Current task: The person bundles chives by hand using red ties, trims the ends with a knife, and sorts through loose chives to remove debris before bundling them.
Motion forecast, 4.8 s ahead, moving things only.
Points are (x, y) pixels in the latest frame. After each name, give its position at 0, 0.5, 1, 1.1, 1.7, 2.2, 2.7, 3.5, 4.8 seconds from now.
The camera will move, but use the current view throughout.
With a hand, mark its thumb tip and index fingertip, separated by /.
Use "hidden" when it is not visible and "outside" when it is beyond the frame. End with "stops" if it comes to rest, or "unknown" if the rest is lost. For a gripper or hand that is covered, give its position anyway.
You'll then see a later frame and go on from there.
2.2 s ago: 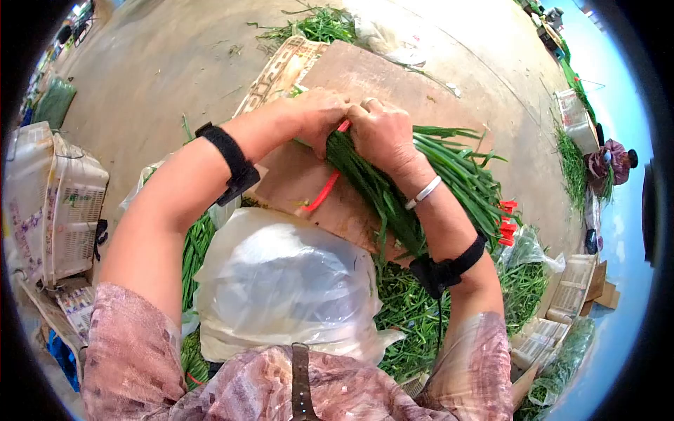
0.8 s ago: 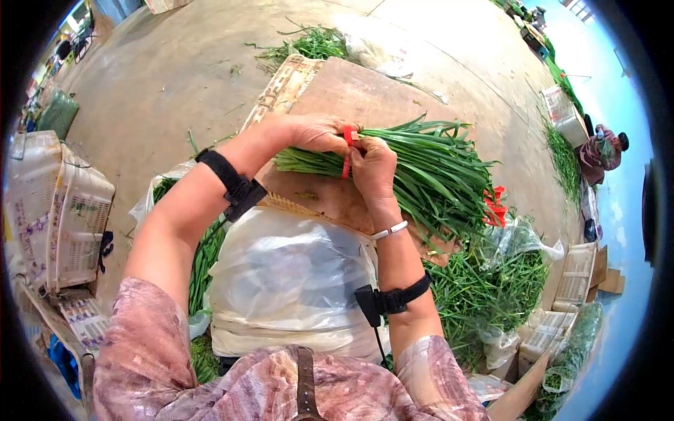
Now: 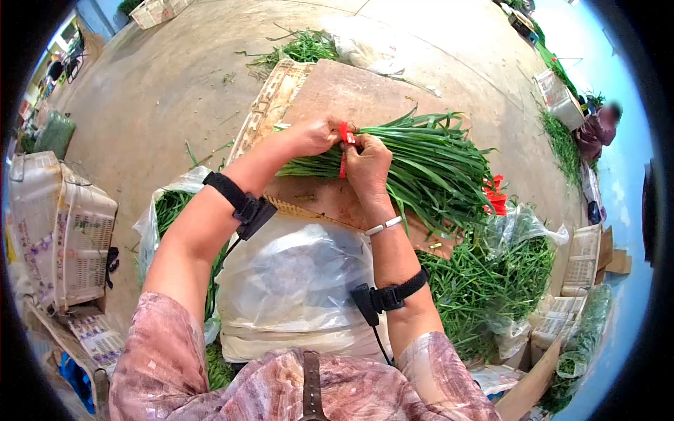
bundle of green chives: (392, 158) (393, 162) (393, 160) (396, 159) (396, 159) (406, 158) (399, 162) (395, 156) (407, 159)
red tie: (344, 145) (346, 149) (342, 145) (344, 146) (333, 136) (336, 121) (341, 157) (351, 183) (353, 181)
left hand: (343, 134)/(355, 130) (338, 136)/(346, 132) (337, 121)/(337, 134) (348, 132)/(347, 136) (343, 125)/(344, 127) (342, 119)/(341, 119) (332, 125)/(333, 121) (349, 176)/(351, 170) (347, 174)/(352, 156)
right hand: (346, 139)/(352, 140) (346, 140)/(350, 141) (345, 138)/(348, 137) (346, 137)/(349, 137) (338, 141)/(344, 131) (341, 139)/(344, 139) (348, 148)/(353, 150) (333, 136)/(332, 133) (346, 139)/(349, 133)

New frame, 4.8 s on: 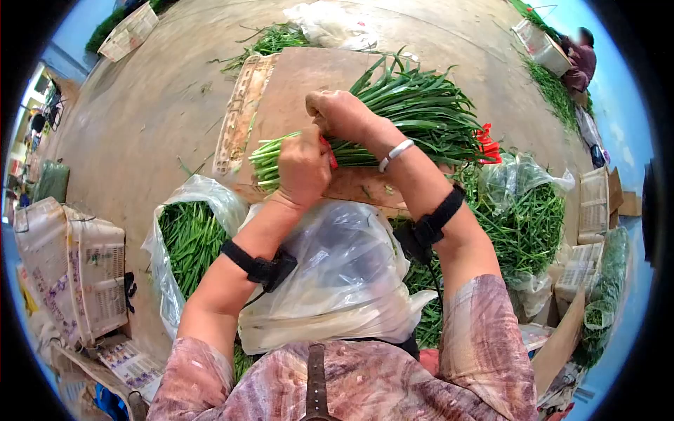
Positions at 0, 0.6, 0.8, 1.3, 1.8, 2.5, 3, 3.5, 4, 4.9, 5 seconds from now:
bundle of green chives: (379, 121) (365, 135) (359, 144) (334, 136) (346, 140) (327, 138) (299, 140) (293, 144) stops
red tie: (330, 154) (334, 163) (335, 163) (338, 162) (341, 162) (345, 127) (342, 130) (348, 134) (348, 136) (342, 133) (342, 133)
kitchen knife: hidden hidden hidden hidden hidden (454, 295) (478, 221) (418, 168) (410, 146) (409, 150) (446, 172)
left hand: (322, 147)/(322, 128) (306, 158)/(319, 159) (291, 148)/(292, 131) (375, 143)/(413, 89) (375, 171)/(394, 111) (377, 178)/(400, 119) (375, 162)/(382, 132) stops
right hand: (316, 115)/(317, 109) (301, 132)/(312, 125) (305, 128)/(310, 107) (425, 219)/(425, 200) (422, 291)/(422, 297) (458, 304)/(449, 311) (456, 279)/(459, 272) (411, 225)/(416, 225) (402, 195)/(412, 193) (402, 197)/(410, 187) (433, 200)/(438, 193)

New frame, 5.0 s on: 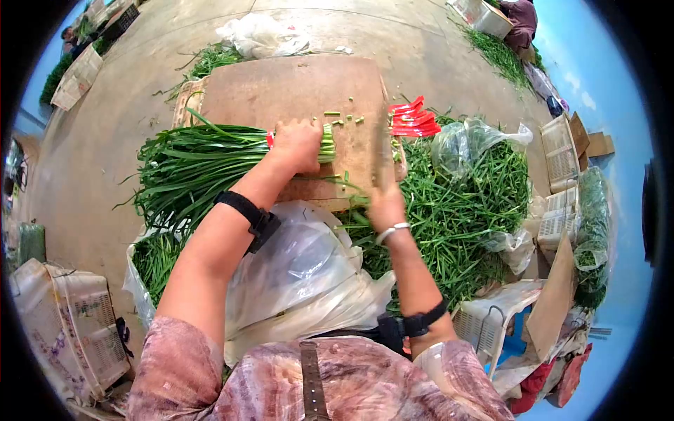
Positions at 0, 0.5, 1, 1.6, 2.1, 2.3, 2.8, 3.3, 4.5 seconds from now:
bundle of green chives: (232, 160) (197, 170) (177, 189) hidden outside outside outside outside hidden
red tie: (271, 139) hidden hidden hidden hidden hidden outside outside hidden
kitchen knife: (381, 153) (443, 242) hidden hidden hidden hidden hidden hidden (399, 263)
left hand: (309, 158)/(311, 129) (286, 170)/(283, 101) (247, 163)/(217, 118) unknown
right hand: (374, 182)/(379, 174) (423, 260)/(436, 249) (362, 185)/(376, 150) (140, 371)/(112, 339) (172, 301)/(165, 281) (180, 297)/(174, 277) (188, 298)/(181, 280) (188, 299)/(183, 280) (424, 126)/(424, 129)

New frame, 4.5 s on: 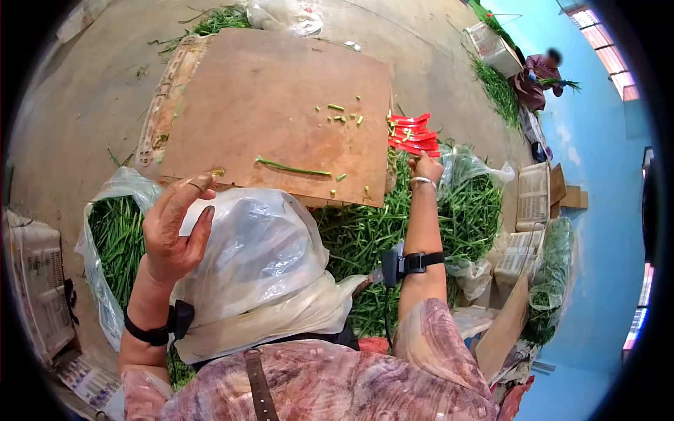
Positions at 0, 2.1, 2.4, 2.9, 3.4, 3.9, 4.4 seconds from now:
red tie: (414, 151) (191, 115) (209, 101) (216, 112) (217, 112) (263, 103) (260, 108)
left hand: (203, 205)/(207, 174) (199, 144)/(204, 152) (207, 142)/(215, 152) (222, 149)/(228, 163) (194, 153)/(202, 162) (149, 234)/(135, 225) (151, 222)/(139, 217)
right hand: (421, 144)/(420, 147) (289, 53)/(296, 37) (328, 140)/(323, 117) (285, 185)/(283, 172) (235, 118)/(227, 101) (259, 110)/(253, 93) (259, 110)/(251, 94)

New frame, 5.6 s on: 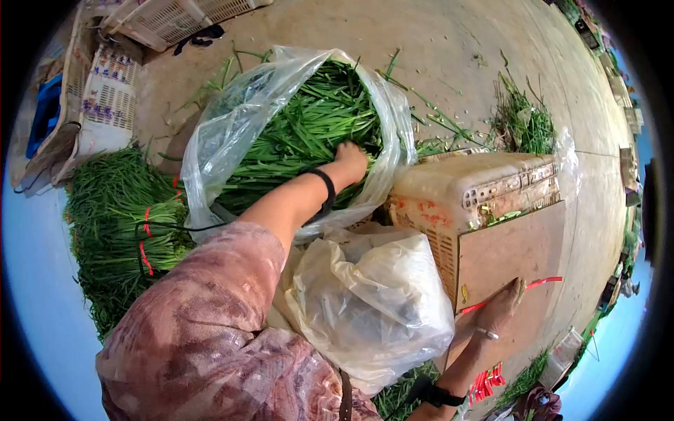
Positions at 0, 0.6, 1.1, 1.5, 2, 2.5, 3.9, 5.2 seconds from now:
handful of loose chives: hidden hidden hidden hidden (320, 171) (311, 171) (309, 179) (303, 178)
left hand: (354, 173)/(356, 154) (355, 176)/(357, 137) (371, 187)/(365, 147) (361, 175)/(360, 153) (356, 169)/(361, 130) (347, 159)/(357, 127) (344, 174)/(350, 128) (348, 161)/(352, 153)
right hand: (507, 290)/(519, 276) (508, 289)/(519, 276) (507, 289)/(520, 276) (508, 289)/(520, 276) (508, 289)/(520, 275) (521, 303)/(539, 289) (341, 152)/(359, 151) (331, 153)/(350, 155)

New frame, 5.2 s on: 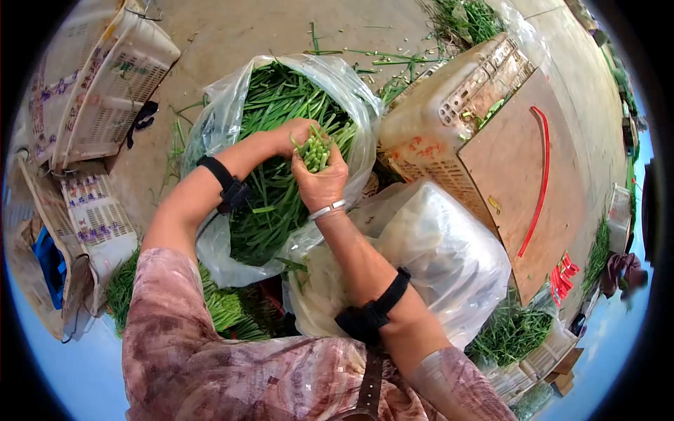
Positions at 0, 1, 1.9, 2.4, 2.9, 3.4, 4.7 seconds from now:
handful of loose chives: (290, 184) (321, 244) (337, 258) (307, 281) (458, 338) (581, 392) (503, 364)
left hand: (322, 145)/(322, 136) (337, 142)/(321, 118) (338, 209)/(342, 203) (316, 192)/(318, 197) (306, 205)/(313, 190) (504, 415)/(590, 320) (482, 411)/(489, 382)
right hand: (296, 150)/(314, 141) (334, 216)/(347, 184) (351, 209)/(361, 187) (314, 263)/(321, 238) unknown

